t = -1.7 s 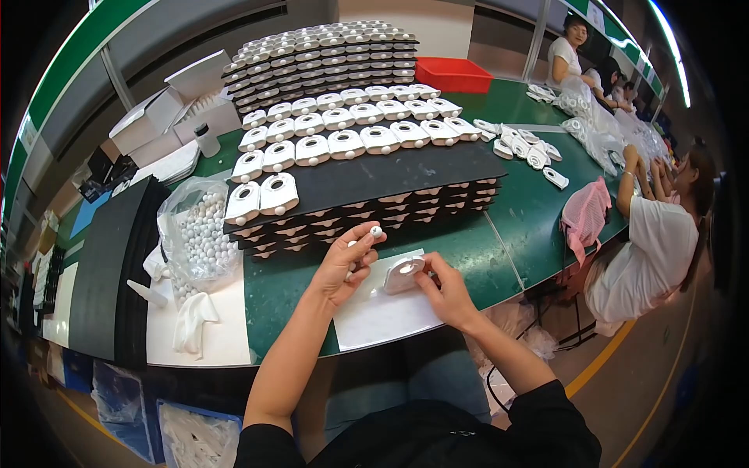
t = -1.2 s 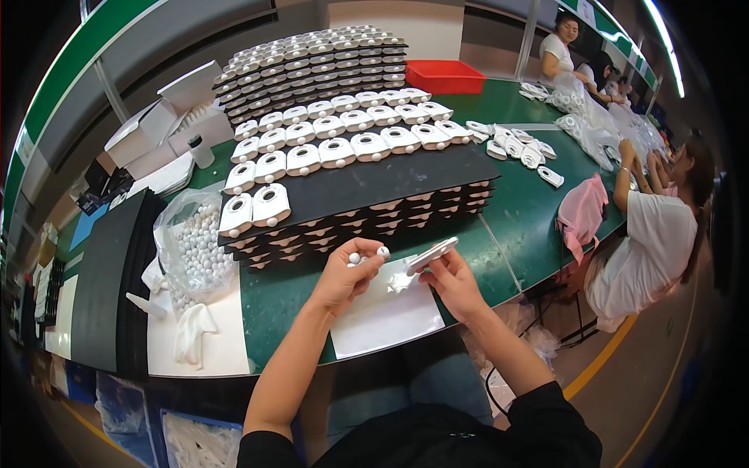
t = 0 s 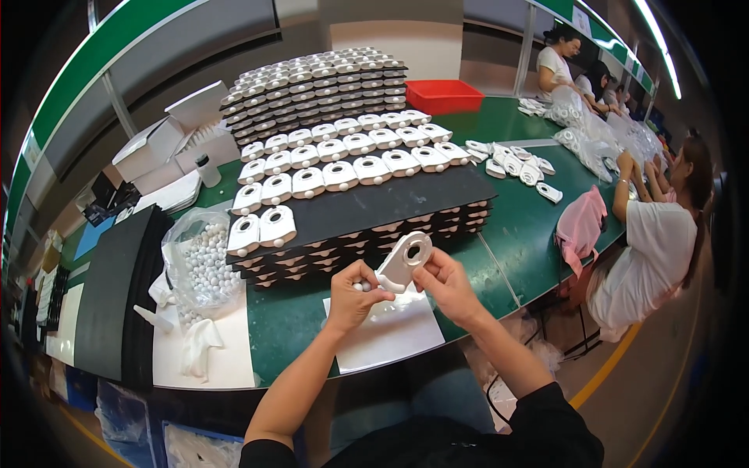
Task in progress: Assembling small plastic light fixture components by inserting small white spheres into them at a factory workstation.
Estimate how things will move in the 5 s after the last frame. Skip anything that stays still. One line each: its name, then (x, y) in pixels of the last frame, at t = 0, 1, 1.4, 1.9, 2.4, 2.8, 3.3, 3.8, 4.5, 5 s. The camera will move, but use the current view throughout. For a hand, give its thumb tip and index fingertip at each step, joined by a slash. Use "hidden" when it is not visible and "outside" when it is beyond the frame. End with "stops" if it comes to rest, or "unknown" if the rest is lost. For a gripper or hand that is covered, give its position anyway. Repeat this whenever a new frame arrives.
white plastic fixture housing: (404, 260) (313, 217) stops
white plastic fixture housing: hidden hidden hidden (513, 247) (482, 271) (402, 294) (402, 299) (420, 285) (431, 273) (425, 272)
left hand: (399, 294)/(376, 285) (356, 254)/(371, 266) (360, 256)/(370, 262) (366, 266)/(369, 258) (369, 263)/(371, 264) (374, 270)/(375, 259) (371, 265)/(376, 259) (379, 272)/(381, 261) (400, 289)/(397, 281) (403, 299)/(396, 287)
right hand: (415, 271)/(408, 259) (432, 145)/(427, 132) (489, 203)/(488, 185) (527, 251)/(528, 244) (499, 270)/(494, 263) (416, 296)/(412, 291) (416, 298)/(416, 293) (422, 292)/(418, 286) (434, 275)/(425, 268) (430, 276)/(421, 270)

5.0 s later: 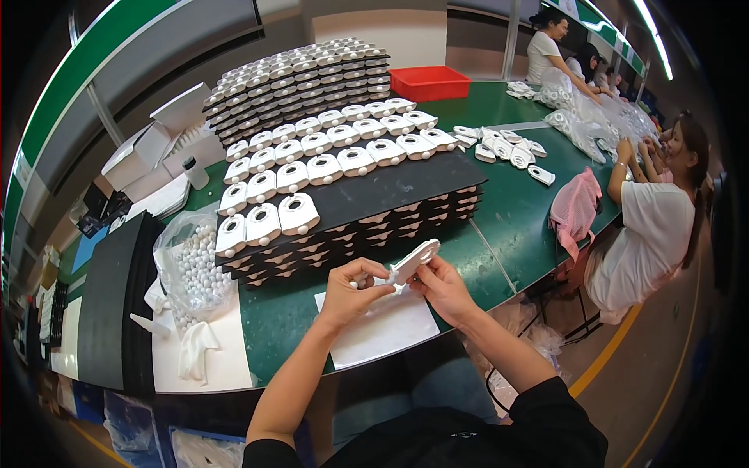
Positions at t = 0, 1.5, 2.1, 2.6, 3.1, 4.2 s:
white plastic fixture housing: (413, 262) (336, 200) stops
handful of small white spheres: (360, 282) (341, 280) (328, 291) (329, 294) (335, 288) (351, 283)
pile of white plastic housings: (506, 147) (506, 147) (506, 147) (502, 143) (490, 157) (490, 165)
left hand: (394, 290)/(385, 279) (343, 257)/(350, 256) (330, 270)/(336, 269) (332, 273)/(338, 274) (341, 259)/(348, 263) (360, 263)/(366, 250)
right hand: (420, 265)/(411, 260) (498, 144)/(520, 128) (520, 142)/(533, 133) (506, 146)/(509, 141) (490, 158)/(496, 154) (512, 255)/(514, 245)

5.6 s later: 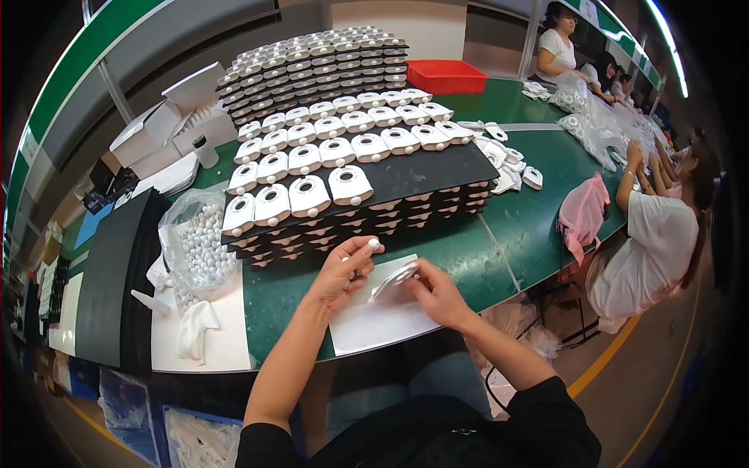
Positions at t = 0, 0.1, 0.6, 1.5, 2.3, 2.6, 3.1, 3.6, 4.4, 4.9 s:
white plastic fixture housing: (394, 280) (427, 255) (426, 250) (414, 245) (387, 177) stops
white plastic fixture housing: hidden hidden hidden hidden hidden hidden (505, 209) (510, 226) (397, 273) (399, 278)
white plastic fixture housing: hidden hidden hidden hidden hidden hidden (517, 200) (517, 208) (518, 221) (518, 221)
handful of small white spheres: (357, 260) (364, 257) (373, 264) (364, 267) (352, 269) (352, 263) stops
left hand: (374, 247)/(378, 239) (382, 255)/(380, 250) (395, 270)/(393, 260) (396, 273)/(382, 273) (362, 244)/(367, 246) (353, 231)/(366, 245) (361, 237)/(365, 240) (360, 235)/(366, 240) (363, 239)/(367, 234) (365, 242)/(370, 234)
right hand: (410, 281)/(407, 273) (423, 264)/(417, 257) (429, 255)/(420, 247) (422, 255)/(416, 246) (412, 162)/(413, 152) (513, 154)/(508, 145) (513, 227)/(504, 213) (521, 231)/(511, 208) (412, 279)/(410, 271) (414, 280)/(413, 274)

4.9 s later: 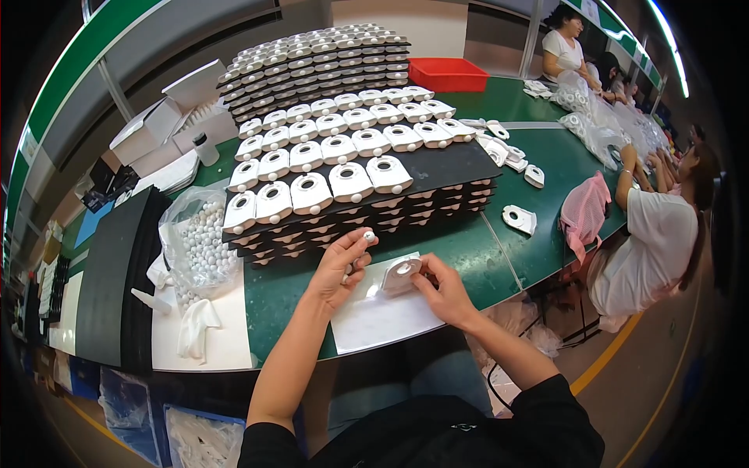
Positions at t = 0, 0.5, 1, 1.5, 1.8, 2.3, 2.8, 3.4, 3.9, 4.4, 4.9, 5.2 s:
white plastic fixture housing: (400, 276) (412, 268) (429, 249) (426, 251) (415, 259) (439, 158) (423, 166) stops
white plastic fixture housing: (518, 219) (518, 219) (518, 219) (518, 219) (518, 219) hidden hidden (516, 221) (475, 232) (397, 273) (398, 277) (392, 282)
handful of small white spheres: (353, 261) (359, 255) (376, 263) (374, 266) (373, 268) (361, 271) (355, 274) (353, 270) (357, 260) (356, 259) (361, 255) (365, 250)
left hand: (367, 240)/(371, 232) (377, 249)/(377, 240) (400, 274)/(394, 261) (404, 280)/(396, 261) (408, 295)/(397, 248) (380, 249)/(381, 238) (375, 250)/(376, 239) (365, 237)/(374, 239) (370, 246)/(369, 239) (369, 239)/(373, 238) (372, 247)/(373, 237) (373, 249)/(376, 235)
right hand: (415, 278)/(414, 272) (417, 274)/(413, 263) (430, 256)/(422, 245) (428, 258)/(421, 248) (423, 267)/(416, 251) (452, 152)/(449, 138) (443, 156)/(443, 153) (521, 233)/(521, 215) (494, 244)/(496, 236) (410, 278)/(407, 271) (414, 277)/(412, 271) (410, 282)/(407, 275)

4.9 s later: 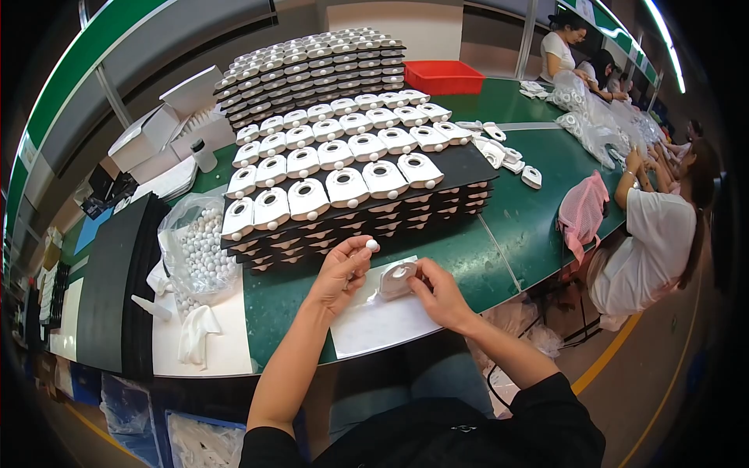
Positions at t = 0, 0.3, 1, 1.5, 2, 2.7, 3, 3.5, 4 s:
white plastic fixture housing: (397, 281) (391, 286) (426, 253) (417, 254) (406, 237) (453, 167) stops
white plastic fixture housing: hidden hidden hidden hidden hidden hidden hidden (506, 198) (512, 249)
handful of small white spheres: (359, 260) (363, 255) (373, 267) (371, 267) (361, 264) (349, 276) (348, 279) (354, 267) (359, 256)
left hand: (370, 252)/(371, 241) (371, 254)/(374, 240) (393, 276)/(391, 260) (393, 283)/(386, 270) (391, 274)/(377, 262) (363, 255)/(364, 243) (360, 243)/(366, 242) (353, 238)/(368, 252) (366, 250)/(368, 242)
right hand: (412, 281)/(411, 276) (408, 287)/(405, 279) (427, 259)/(417, 250) (423, 260)/(416, 251) (429, 238)/(424, 223) (472, 145)/(472, 140) (498, 172)/(493, 155) (503, 216)/(505, 212) (518, 251)/(506, 233)

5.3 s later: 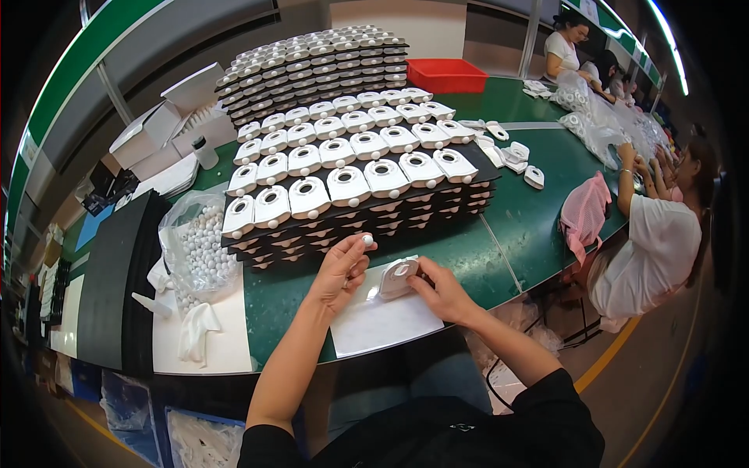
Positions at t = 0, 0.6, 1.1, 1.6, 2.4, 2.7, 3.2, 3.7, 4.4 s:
white plastic fixture housing: (398, 278) (408, 270) (427, 252) (412, 253) (492, 144) (478, 163) (471, 165) (471, 165) hidden
handful of small white spheres: (366, 242) (376, 246) (391, 265) hidden hidden hidden hidden hidden hidden
left hand: (365, 242)/(369, 238) (373, 251)/(376, 238) (396, 275)/(390, 263) (405, 286)/(388, 264) (382, 253)/(369, 245) (379, 251)/(370, 249) (378, 252)/(370, 250) (380, 252)/(374, 251) (374, 247)/(371, 247)
right hand: (410, 282)/(410, 276) (417, 274)/(413, 268) (429, 258)/(419, 249) (421, 262)/(412, 255) (505, 141)/(503, 132) (486, 154)/(484, 157) (478, 123)/(475, 121) (444, 113)/(444, 120) (411, 126)/(410, 121)

